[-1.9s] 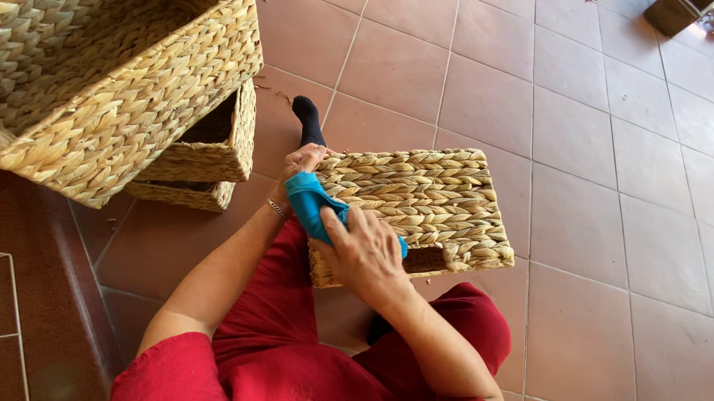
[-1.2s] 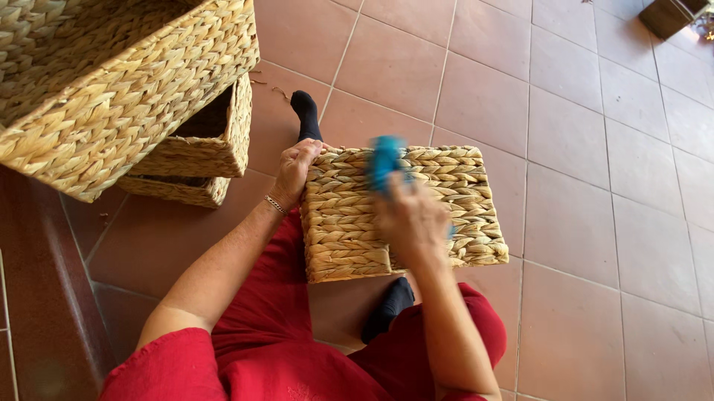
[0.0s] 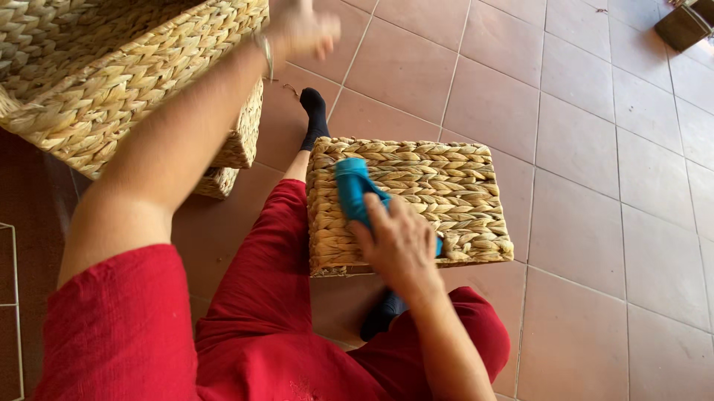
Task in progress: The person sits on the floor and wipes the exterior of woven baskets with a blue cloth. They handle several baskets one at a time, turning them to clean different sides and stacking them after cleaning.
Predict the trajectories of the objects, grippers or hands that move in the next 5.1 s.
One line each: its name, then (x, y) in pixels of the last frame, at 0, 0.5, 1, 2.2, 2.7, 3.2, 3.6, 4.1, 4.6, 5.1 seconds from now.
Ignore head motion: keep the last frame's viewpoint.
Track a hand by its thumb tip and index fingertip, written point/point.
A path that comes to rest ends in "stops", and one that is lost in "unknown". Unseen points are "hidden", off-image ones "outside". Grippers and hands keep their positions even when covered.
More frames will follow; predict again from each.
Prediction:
rectangular woven basket: (408, 205) (408, 205) (396, 206) (396, 199) (394, 185) (332, 177) (315, 186) (391, 185) (389, 183) (374, 172)
rolled blue cloth: (363, 198) (490, 182) (340, 201) (453, 183) (493, 176) (447, 153) (409, 135) (490, 137) (351, 160) (402, 152)
left hand: (335, 48)/(322, 3) (377, 92)/(376, 49) (328, 141)/(339, 128) (348, 151)/(342, 123) (340, 134)/(327, 103) (238, 139)/(239, 138) (215, 202)/(227, 195) (291, 188)/(309, 193) (279, 180)/(291, 183) (264, 159)/(295, 169)
right hand: (360, 223)/(375, 196) (472, 185)/(497, 172) (340, 226)/(352, 200) (446, 193)/(466, 177) (494, 175)/(486, 174) (416, 172)/(419, 160) (400, 153)/(405, 139) (472, 165)/(487, 152) (351, 177)/(363, 152) (397, 165)/(416, 150)

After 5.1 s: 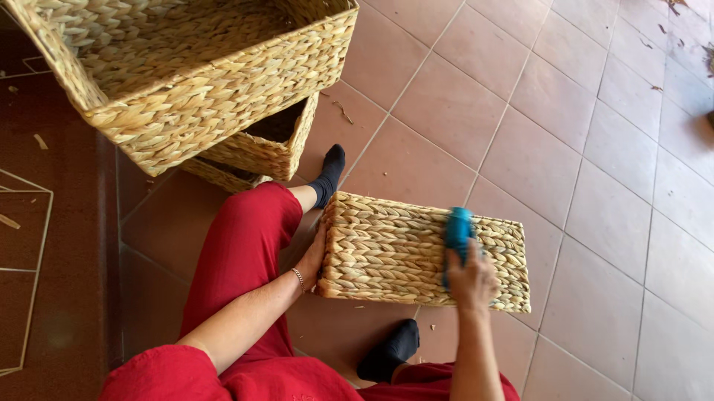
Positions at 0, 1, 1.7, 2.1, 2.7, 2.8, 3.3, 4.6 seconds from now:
rolled blue cloth: (457, 242) (503, 258) (463, 234) (465, 236) (477, 248) (495, 254) (373, 227) (449, 243)
left hand: (324, 220)/(346, 229) (338, 234)/(330, 216) (361, 210)/(349, 196) (367, 203)/(353, 192) (367, 205)/(356, 198) (367, 205)/(356, 199) (363, 204)/(356, 199) (361, 211)/(351, 201)
right hand: (450, 254)/(471, 243) (487, 259)/(512, 257) (457, 250)/(476, 238) (452, 247)/(471, 243) (467, 257)/(490, 242) (481, 259)/(508, 249) (366, 252)/(387, 219) (441, 258)/(466, 236)

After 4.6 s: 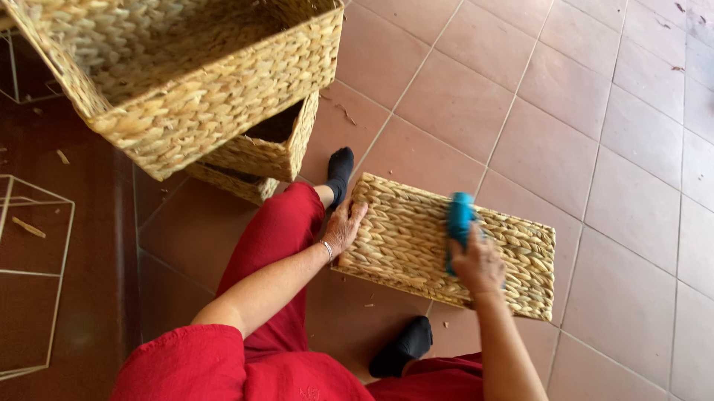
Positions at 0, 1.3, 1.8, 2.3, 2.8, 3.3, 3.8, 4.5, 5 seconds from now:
rectangular woven basket: (448, 246) (445, 243) (449, 245) (448, 245) (448, 246) (448, 245) (449, 244) (421, 257) (399, 256)
rolled blue cloth: (460, 228) (549, 278) (394, 242) (521, 259) (400, 222) (526, 259) (393, 249) (429, 293) (495, 314)
left hand: (368, 199)/(359, 192) (423, 70)/outside (373, 229)/(358, 190) (364, 217)/(356, 201) (363, 219)/(355, 197) (365, 218)/(355, 200) (363, 219)/(354, 197) (331, 233)/(325, 213) (323, 233)/(317, 213)
right hand: (451, 244)/(476, 221) (535, 277)/(559, 282) (391, 271)/(408, 237) (501, 263)/(525, 269) (401, 242)/(414, 214) (509, 261)/(530, 270) (392, 274)/(406, 241) (401, 310)/(439, 300) (480, 319)/(510, 319)

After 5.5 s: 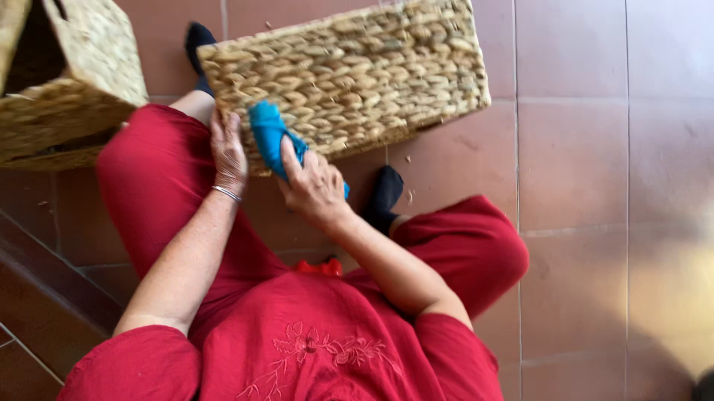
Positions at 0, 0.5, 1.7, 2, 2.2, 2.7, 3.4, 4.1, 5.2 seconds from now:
rectangular woven basket: (348, 84) (368, 61) (362, 54) (362, 56) (362, 57) (363, 57) (362, 58) (353, 80) (347, 95)
rolled blue cloth: (277, 143) (447, 71) (494, 72) (386, 94) (309, 126) (308, 129) (369, 107) (479, 89) (363, 105)
left hand: (234, 110)/(225, 93) (248, 85)/(232, 70) (255, 82)/(222, 67) (254, 85)/(228, 68) (252, 83)/(227, 68) (252, 83)/(223, 68) (244, 84)/(225, 69) (230, 99)/(224, 84) (219, 113)/(216, 98)
right hand: (283, 177)/(291, 137) (435, 83)/(462, 65) (479, 74)/(513, 61) (374, 116)/(399, 75) (307, 148)/(319, 100) (299, 147)/(313, 104) (369, 126)/(384, 92) (477, 84)/(502, 73) (354, 136)/(378, 102)

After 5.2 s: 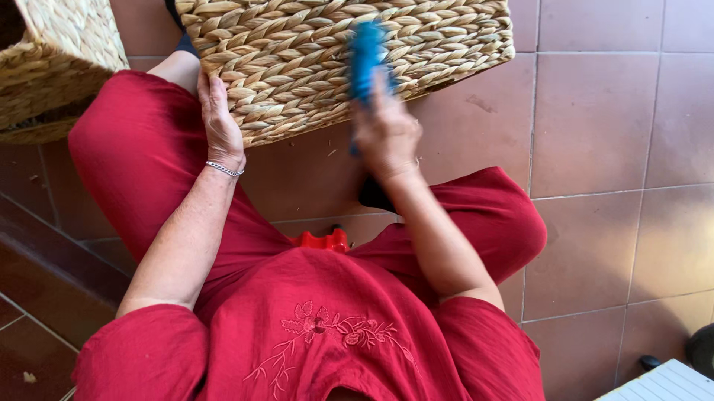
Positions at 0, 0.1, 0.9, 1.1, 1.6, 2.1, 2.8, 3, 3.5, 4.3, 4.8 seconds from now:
rectangular woven basket: (348, 56) (348, 57) (345, 48) (346, 45) (362, 38) (358, 28) (369, 26) (371, 18) (366, 17) (352, 39) (356, 36)
rolled blue cloth: (366, 69) (290, 100) outside outside outside outside outside outside outside outside (245, 25)
left hand: (213, 80)/(208, 63) (209, 80)/(205, 61) (226, 90)/(208, 68) (228, 89)/(208, 69) (242, 77)/(216, 56) outside (239, 9)/outside (239, 23)/outside (239, 18)/outside (235, 43)/(187, 20) (227, 42)/(199, 20)
right hand: (357, 104)/(382, 66) (289, 142)/(303, 97) outside outside outside outside (285, 16)/outside (275, 23)/outside outside outside (266, 66)/(265, 9)

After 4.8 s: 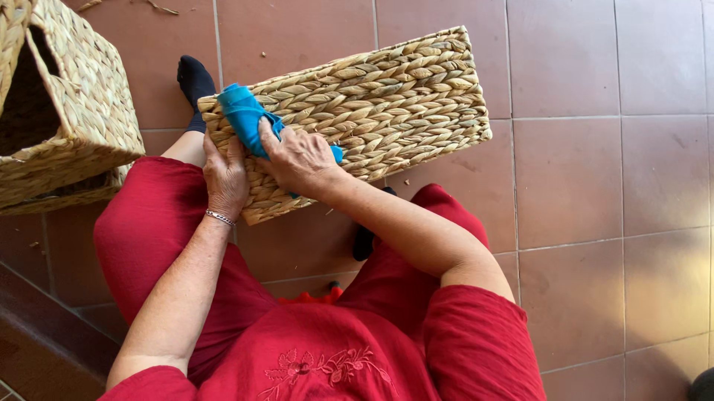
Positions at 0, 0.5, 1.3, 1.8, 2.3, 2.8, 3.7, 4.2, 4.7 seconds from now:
rectangular woven basket: (348, 120) (352, 120) (355, 118) (416, 98) (346, 97) (330, 105) (337, 114) (355, 99) (335, 108)
rolled blue cloth: (252, 124) (482, 75) (498, 63) (386, 103) (254, 126) (439, 10) (401, 8) (335, 23) (421, 27)
left hand: (236, 134)/(211, 116) (240, 131)/(209, 113) (197, 162)/(213, 160) (275, 123)/(267, 134) (212, 87)/(195, 48) (223, 92)/(206, 43) (201, 71)/(208, 62) (227, 54)/(225, 40) outside
right hand: (270, 154)/(270, 111) (473, 70)/(490, 66) (490, 64)/(488, 49) (378, 132)/(389, 79) (271, 160)/(272, 113) (419, 26)/(446, 35) (378, 38)/(408, 42) (334, 58)/(356, 17) (404, 47)/(436, 35)

